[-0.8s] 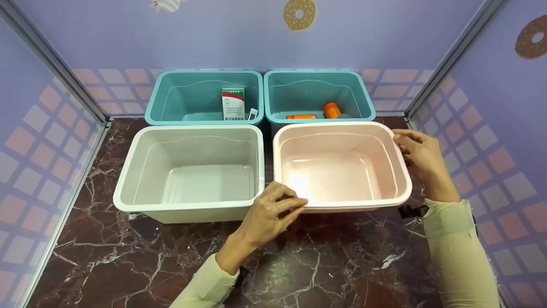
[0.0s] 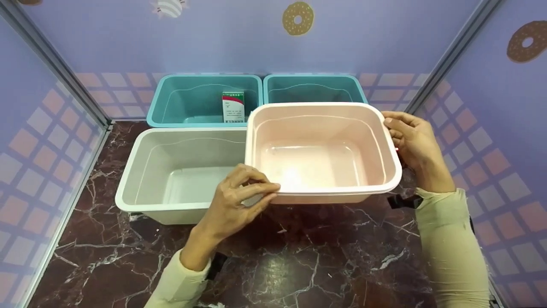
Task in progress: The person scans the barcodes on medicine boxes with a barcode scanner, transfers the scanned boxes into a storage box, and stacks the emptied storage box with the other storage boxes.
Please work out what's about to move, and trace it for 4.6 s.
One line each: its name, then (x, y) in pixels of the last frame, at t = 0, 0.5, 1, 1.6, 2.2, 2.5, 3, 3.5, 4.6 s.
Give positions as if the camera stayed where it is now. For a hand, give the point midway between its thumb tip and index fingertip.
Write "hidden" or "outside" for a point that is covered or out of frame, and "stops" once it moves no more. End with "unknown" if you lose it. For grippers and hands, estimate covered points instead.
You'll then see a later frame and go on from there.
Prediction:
pink plastic storage box: (321, 152) (296, 146) (267, 143) (234, 145) (214, 149) (207, 149) (195, 150) (191, 158) (198, 169)
left hand: (274, 188) (246, 181) (213, 180) (177, 183) (157, 190) (151, 192) (136, 194) (136, 198) (154, 203)
right hand: (378, 114) (358, 113) (332, 110) (304, 113) (281, 112) (275, 114) (264, 116) (254, 125) (255, 144)

